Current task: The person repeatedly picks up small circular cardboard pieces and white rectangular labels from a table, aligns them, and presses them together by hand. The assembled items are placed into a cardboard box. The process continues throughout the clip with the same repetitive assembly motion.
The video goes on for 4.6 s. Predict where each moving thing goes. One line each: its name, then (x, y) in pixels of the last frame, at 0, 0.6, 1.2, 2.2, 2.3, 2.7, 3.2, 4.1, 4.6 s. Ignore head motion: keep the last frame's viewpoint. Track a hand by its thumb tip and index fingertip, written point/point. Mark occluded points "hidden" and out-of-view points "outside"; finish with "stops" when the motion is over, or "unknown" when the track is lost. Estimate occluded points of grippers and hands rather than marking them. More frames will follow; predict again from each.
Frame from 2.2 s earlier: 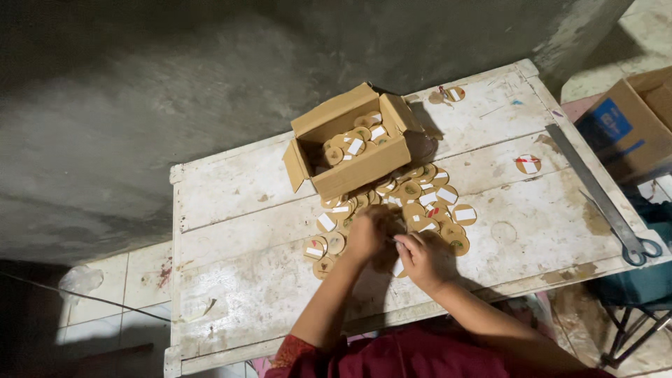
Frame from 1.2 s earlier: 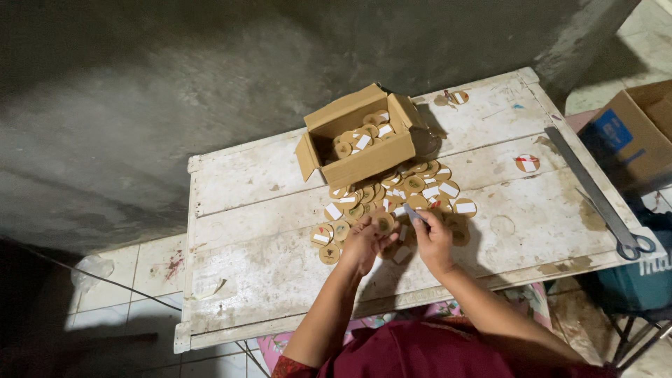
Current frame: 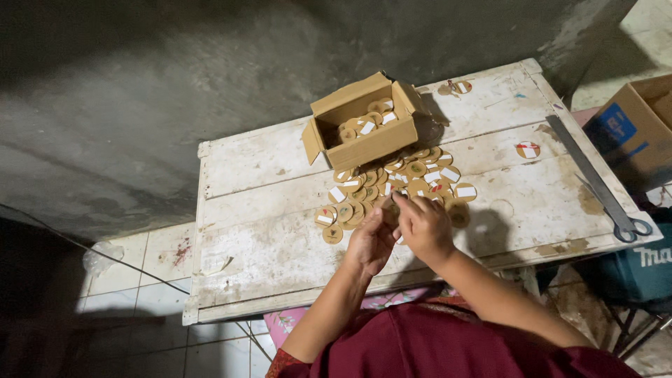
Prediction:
small gray folded sandpaper strip: (395, 195) (386, 215) (388, 210) (396, 199) (386, 210) (387, 207) (390, 204) (383, 214) (388, 213)
left hand: (379, 210)/(388, 206) (375, 210)/(388, 195) (378, 210)/(386, 191) (379, 208)/(386, 189) (381, 208)/(389, 190) (379, 211)/(389, 193) (385, 213)/(393, 197) (377, 209)/(388, 191) (374, 210)/(384, 192)
right hand: (403, 209)/(392, 196) (393, 229)/(381, 220) (397, 223)/(385, 211) (405, 214)/(392, 200) (391, 223)/(378, 210) (391, 223)/(382, 211) (395, 215)/(387, 205) (388, 226)/(381, 215) (395, 225)/(390, 214)

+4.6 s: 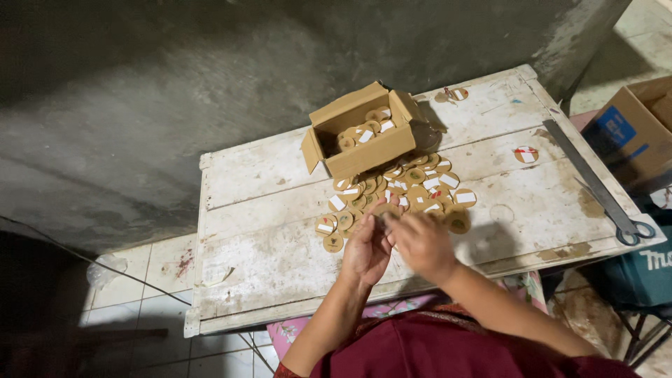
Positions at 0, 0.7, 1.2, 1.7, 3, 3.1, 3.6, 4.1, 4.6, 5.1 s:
small gray folded sandpaper strip: (385, 218) (379, 227) (394, 204) (395, 203) (381, 206) (380, 206) (389, 200) (381, 216) (388, 214) (389, 197)
right hand: (392, 230)/(387, 219) (383, 235)/(378, 230) (403, 215)/(393, 208) (394, 211)/(393, 199) (389, 217)/(385, 203) (390, 217)/(381, 204) (398, 217)/(389, 203) (391, 225)/(382, 217) (397, 224)/(387, 217) (398, 211)/(389, 200)

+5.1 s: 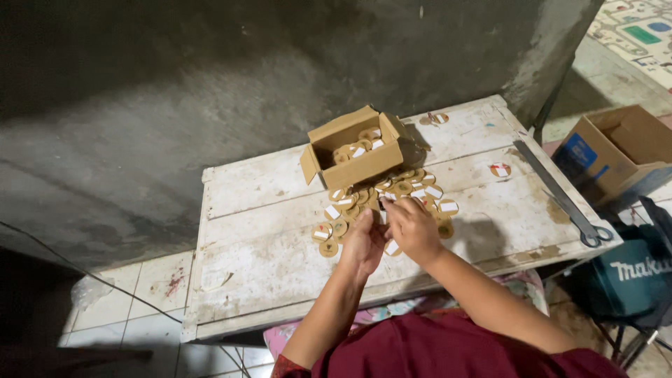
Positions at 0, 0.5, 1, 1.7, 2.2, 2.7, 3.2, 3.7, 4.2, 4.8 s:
small gray folded sandpaper strip: (382, 201) (383, 206) (374, 219) (378, 209) (361, 211) (379, 201) (374, 211) (381, 203) (379, 212) (380, 216)
round cardboard disc with white label: (380, 214) (378, 214) (375, 225) (375, 219) (367, 220) (369, 209) (378, 215) (382, 218) (379, 221) (381, 224)
left hand: (370, 210)/(373, 215) (380, 222)/(383, 208) (371, 220)/(378, 216) (381, 226)/(386, 216) (369, 220)/(374, 213) (375, 209)/(383, 218) (380, 219)/(386, 215) (385, 220)/(391, 205) (378, 225)/(384, 218) (382, 228)/(385, 223)
right hand: (390, 213)/(382, 204) (390, 215)/(384, 207) (378, 231)/(372, 221) (386, 220)/(379, 210) (371, 221)/(360, 212) (388, 211)/(380, 203) (382, 222)/(372, 215) (392, 211)/(383, 204) (388, 218)/(381, 213) (388, 220)/(381, 215)

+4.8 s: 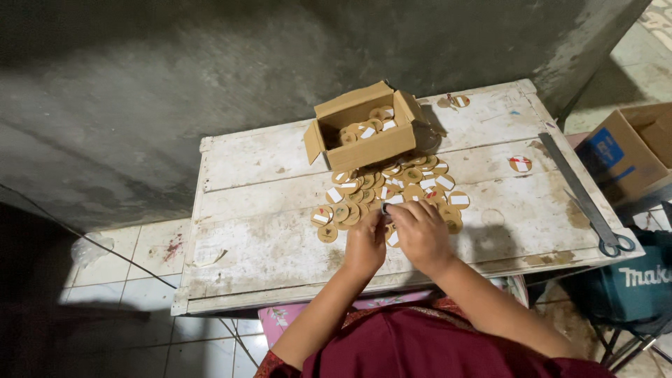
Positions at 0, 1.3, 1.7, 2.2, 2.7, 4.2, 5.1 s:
small gray folded sandpaper strip: (385, 209) (398, 214) (399, 214) (400, 210) (391, 214) (401, 214) (384, 209)
left hand: (386, 221)/(390, 217) (379, 213)/(386, 212) (381, 215)/(382, 211) (386, 216)/(388, 214) (388, 225)/(389, 222) (385, 219)/(388, 218) (385, 218)/(388, 203)

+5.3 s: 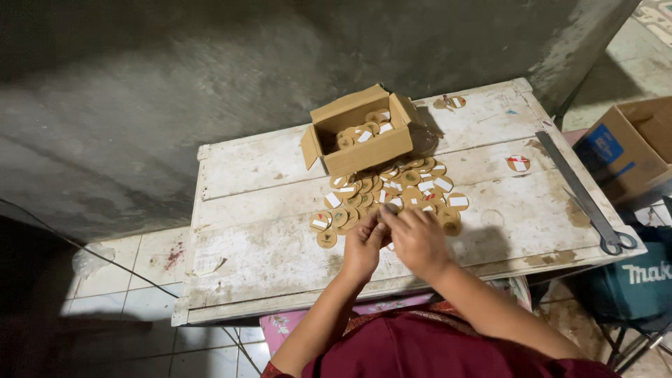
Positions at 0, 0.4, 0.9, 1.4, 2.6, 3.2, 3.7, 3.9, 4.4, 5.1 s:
small gray folded sandpaper strip: (384, 211) (384, 211) (387, 217) (395, 204) (387, 204) (384, 212) (407, 224) (401, 230) (399, 221) (403, 218)
left hand: (385, 222)/(390, 211) (382, 221)/(389, 208) (373, 219)/(378, 209) (379, 219)/(386, 207) (372, 216)/(386, 201) (374, 212)/(390, 199) (384, 221)/(390, 232) (367, 218)/(379, 226) (370, 213)/(378, 221) (377, 213)/(381, 224)
right hand: (392, 222)/(380, 210) (392, 224)/(381, 211) (392, 230)/(380, 218) (398, 218)/(387, 203) (394, 221)/(386, 209) (385, 226)/(376, 214) (388, 224)/(393, 226) (383, 229)/(387, 236) (387, 225)/(389, 220) (388, 217)/(391, 216)

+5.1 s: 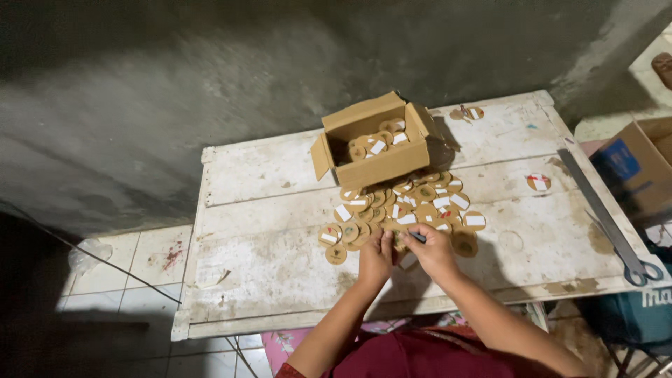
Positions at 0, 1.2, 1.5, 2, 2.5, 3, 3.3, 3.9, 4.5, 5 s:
small gray folded sandpaper strip: (417, 236) (429, 177) (440, 199) (422, 214) (420, 216) (410, 223) (400, 228) (399, 245) (413, 233) (414, 231)
round cardboard disc with white label: (407, 260) (407, 260) (401, 251) (396, 251) (395, 243) (398, 237) (398, 239) (405, 245) stops
left hand: (390, 232)/(394, 242) (417, 262)/(403, 239) (403, 253)/(398, 236) (395, 243)/(392, 237) (397, 231)/(397, 231) (382, 220)/(396, 214) (379, 228)/(396, 227) (394, 235)/(406, 232) (398, 247)/(408, 244) (398, 245)/(409, 235)
right hand: (401, 235)/(404, 234) (427, 187)/(418, 182) (430, 221)/(436, 216) (412, 213)/(415, 209) (414, 225)/(414, 218) (408, 235)/(406, 230) (408, 240)/(398, 232) (404, 257)/(397, 249) (418, 246)/(410, 236) (419, 246)/(412, 235)

